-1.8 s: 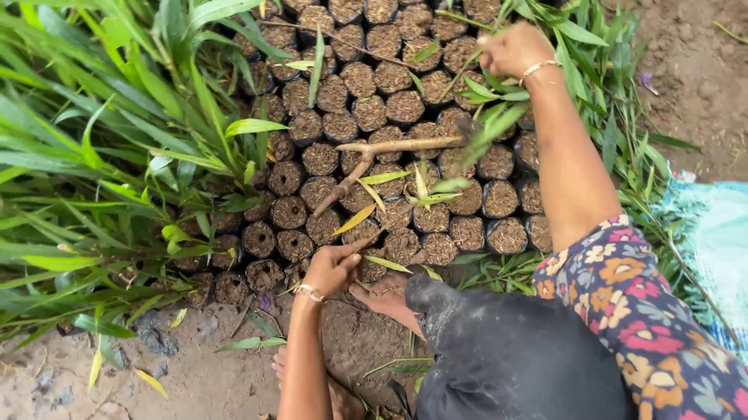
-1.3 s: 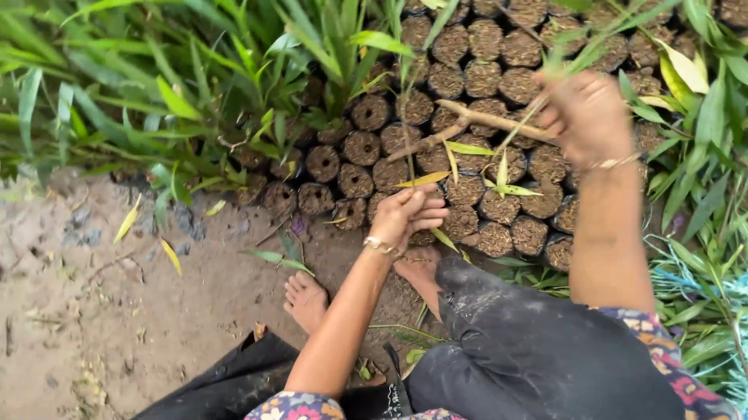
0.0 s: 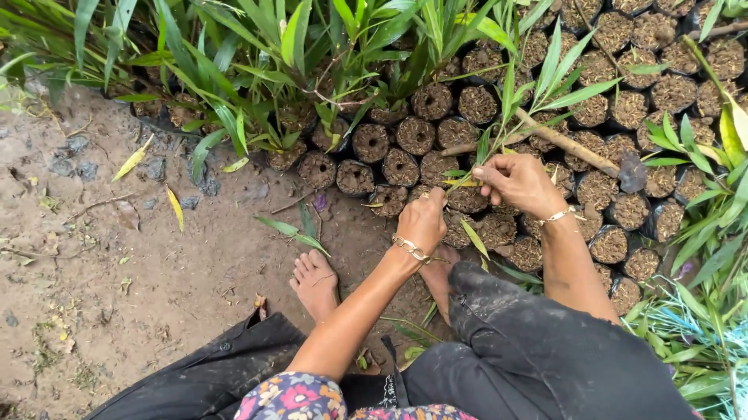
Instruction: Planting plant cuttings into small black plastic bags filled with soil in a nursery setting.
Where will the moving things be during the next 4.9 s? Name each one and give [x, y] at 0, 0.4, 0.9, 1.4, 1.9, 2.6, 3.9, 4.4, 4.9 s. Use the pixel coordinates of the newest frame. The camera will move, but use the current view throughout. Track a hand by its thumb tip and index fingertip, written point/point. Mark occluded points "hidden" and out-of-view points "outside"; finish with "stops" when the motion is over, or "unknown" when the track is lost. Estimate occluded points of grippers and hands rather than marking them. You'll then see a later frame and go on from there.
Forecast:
thin leafy green cuttings: [526, 99] [548, 98] [385, 50] [359, 43] [370, 54] [376, 46] hidden hidden hidden
green cuttings with a pale yellow leaf: hidden hidden hidden hidden hidden hidden [594, 169] [569, 139] [565, 129]
left hand: [442, 201]/[440, 202] [444, 198]/[448, 194] [362, 146]/[352, 128] [372, 107]/[344, 79] [367, 109]/[348, 87] [367, 108]/[350, 105] [508, 232]/[520, 226] [500, 213]/[507, 207] [465, 201]/[472, 191]
right hand: [477, 171]/[483, 185] [468, 183]/[462, 175] [375, 120]/[375, 125] [374, 128]/[385, 139] [370, 128]/[379, 134] [379, 122]/[377, 125] outside [560, 190]/[558, 185] [501, 177]/[493, 171]

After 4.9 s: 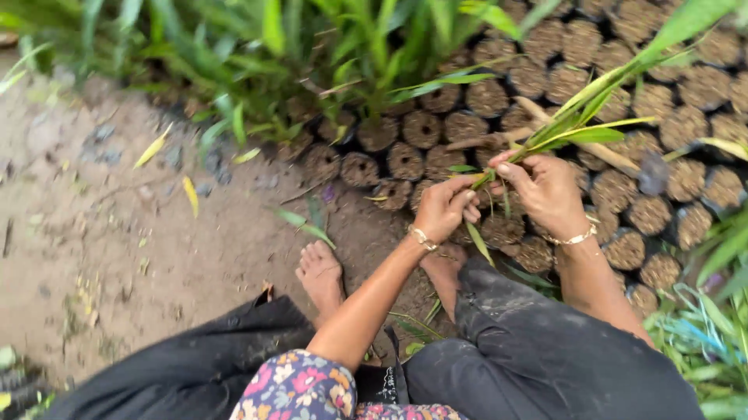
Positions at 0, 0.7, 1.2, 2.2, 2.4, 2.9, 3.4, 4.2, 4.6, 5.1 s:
green cuttings with a pale yellow leaf: [573, 117] [335, 67] [336, 62] hidden hidden hidden hidden hidden hidden hidden
handful of narrow-leaved cuttings: hidden hidden hidden outside outside [601, 85] stops
bunch of long green cuttings: hidden hidden hidden hidden hidden hidden [614, 143] [532, 103] [524, 117] [553, 107]
left hand: [467, 192]/[476, 182] [335, 119]/[319, 101] [331, 114]/[317, 97] [447, 119]/[463, 76] [459, 136]/[477, 98] [467, 161]/[482, 133] [524, 225]/[533, 215] [479, 206]/[486, 179] [484, 202]/[493, 195] [488, 196]/[499, 180]
right hand: [502, 166]/[495, 161] [342, 140]/[349, 148] [343, 149]/[354, 146] outside outside [639, 138]/[644, 144] [580, 169]/[572, 176] outside [559, 154]/[556, 156] [566, 165]/[553, 152]

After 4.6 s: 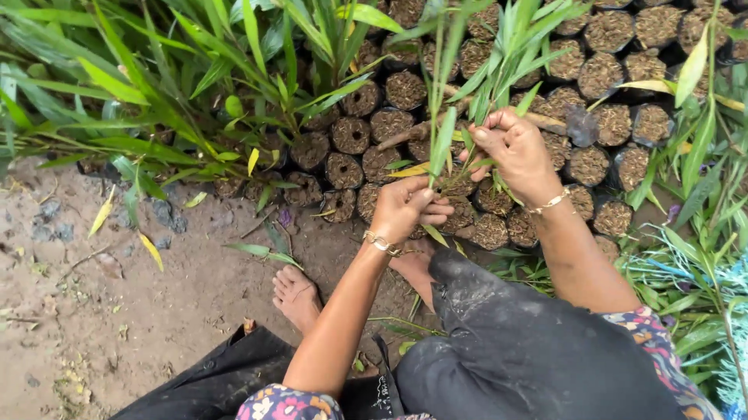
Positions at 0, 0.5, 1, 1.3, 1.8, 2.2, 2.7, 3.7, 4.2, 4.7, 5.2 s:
bunch of long green cuttings: [442, 99] [457, 86] [440, 84] [381, 76] [267, 92] [254, 97] hidden hidden hidden hidden hidden
slender green leafy cuttings: hidden hidden hidden hidden hidden hidden hidden [460, 65] [459, 72] [445, 58] [409, 88]
cuttings with a purple flower: hidden hidden hidden hidden hidden hidden hidden hidden hidden outside [635, 16]
left hand: [428, 192]/[437, 182] [422, 189]/[429, 170] [390, 189]/[378, 151] [317, 186]/[281, 143] [272, 149]/[260, 141] [269, 152]/[260, 158] [282, 151]/[214, 130] [428, 170]/[433, 164] [433, 179]/[442, 176] [429, 179]/[438, 176] [417, 191]/[423, 181]
right hand: [479, 129]/[479, 131] [485, 139]/[477, 127] [422, 164]/[414, 151] [337, 168]/[331, 162] [305, 173]/[310, 170] [304, 184]/[301, 171] [441, 135]/[456, 125] [615, 97]/[614, 83] [723, 120]/outside outside [681, 12]/outside

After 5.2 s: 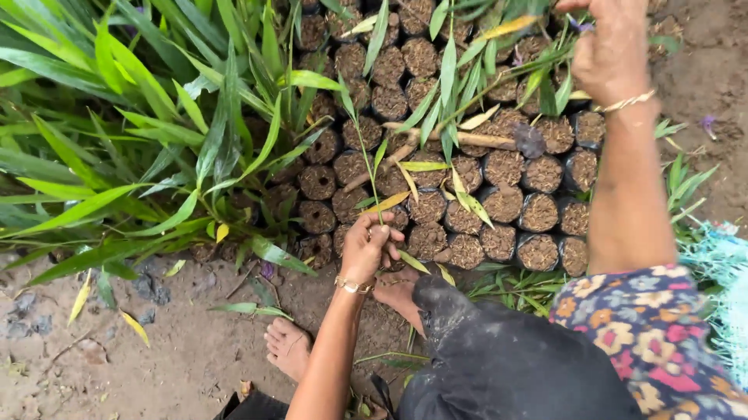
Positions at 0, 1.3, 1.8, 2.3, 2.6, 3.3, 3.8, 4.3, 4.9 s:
slender green leafy cuttings: [360, 134] [420, 159] [399, 138] [271, 98] [286, 85] hidden hidden hidden hidden
bunch of broad-leaved green cuttings: hidden hidden hidden hidden hidden hidden [470, 60] [455, 166] [386, 126]
left hand: [385, 229]/[389, 219] [412, 239]/[419, 223] [380, 218]/[383, 201] [279, 146]/[259, 109] [297, 128]/[270, 99] [350, 190]/[332, 154] [409, 214]/[411, 188] [370, 212]/[374, 204] [378, 215]/[387, 205]
right hand: [584, 44]/[557, 21] [425, 181]/[452, 149] [378, 194]/[378, 194] [296, 133]/[294, 128] [310, 143]/[318, 139] [369, 95]/[363, 74] [476, 69]/[473, 32] [514, 64]/[505, 50] [506, 12]/[509, 10]

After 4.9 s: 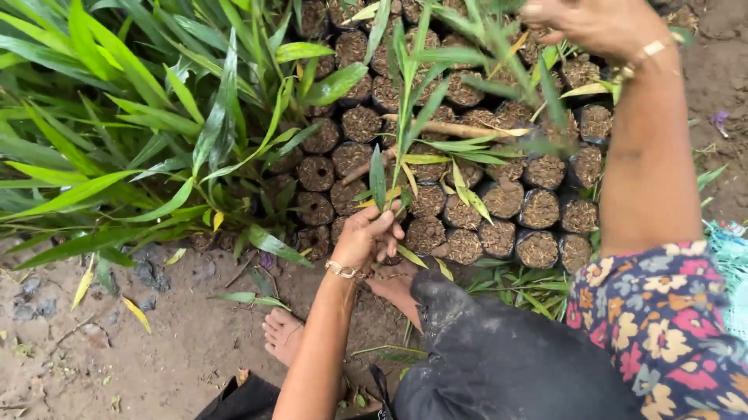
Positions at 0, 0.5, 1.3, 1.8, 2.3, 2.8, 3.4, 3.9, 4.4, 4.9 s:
bunch of broad-leaved green cuttings: [403, 123] [403, 128] [422, 126] [400, 116] [348, 98] [320, 90] [308, 109] [300, 114] hidden hidden
left hand: [390, 215]/[400, 205] [406, 228]/[414, 211] [404, 221]/[408, 201] [388, 222]/[396, 195] [343, 198]/[350, 188] [308, 127]/[285, 95] [313, 163]/[305, 147] [305, 152]/[305, 161] [452, 267]/[451, 234] [432, 258]/[429, 227]
right hand: [539, 5]/[542, 3] [528, 136]/[542, 132] [431, 158]/[424, 142] [409, 178]/[410, 184] [345, 178]/[356, 181] [328, 153]/[331, 152] [333, 169]/[335, 164] [328, 162]/[329, 164] [671, 291]/[691, 323] outside

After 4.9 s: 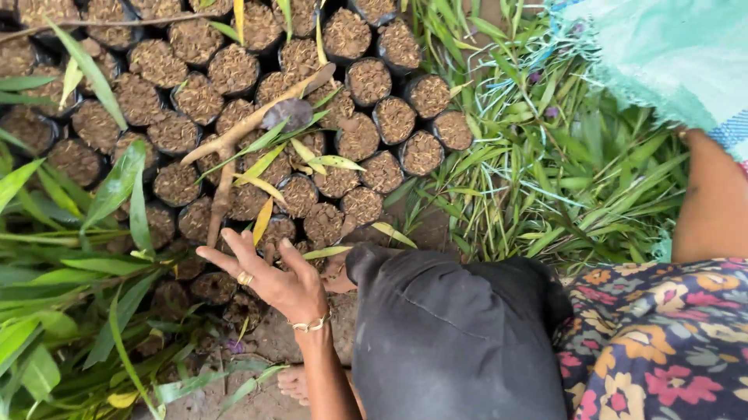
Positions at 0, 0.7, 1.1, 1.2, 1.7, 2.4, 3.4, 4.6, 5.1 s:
bunch of long-stemmed leafy cuttings: hidden [281, 37] [194, 74] [183, 84] [162, 126] [192, 126] [175, 165] [151, 139] [46, 269]
left hand: [277, 240]/[227, 229] [327, 214]/[317, 190] [270, 215]/[250, 194] [256, 212]/[256, 197] [252, 232]/[261, 209] [282, 224]/[291, 214] [257, 241]/[265, 222] [242, 246]/[255, 246] [118, 319]/[105, 308]
right hand: [655, 96]/[674, 104] outside [199, 36]/[168, 21] [187, 49]/[156, 28] outside [301, 12]/[300, 14] unknown

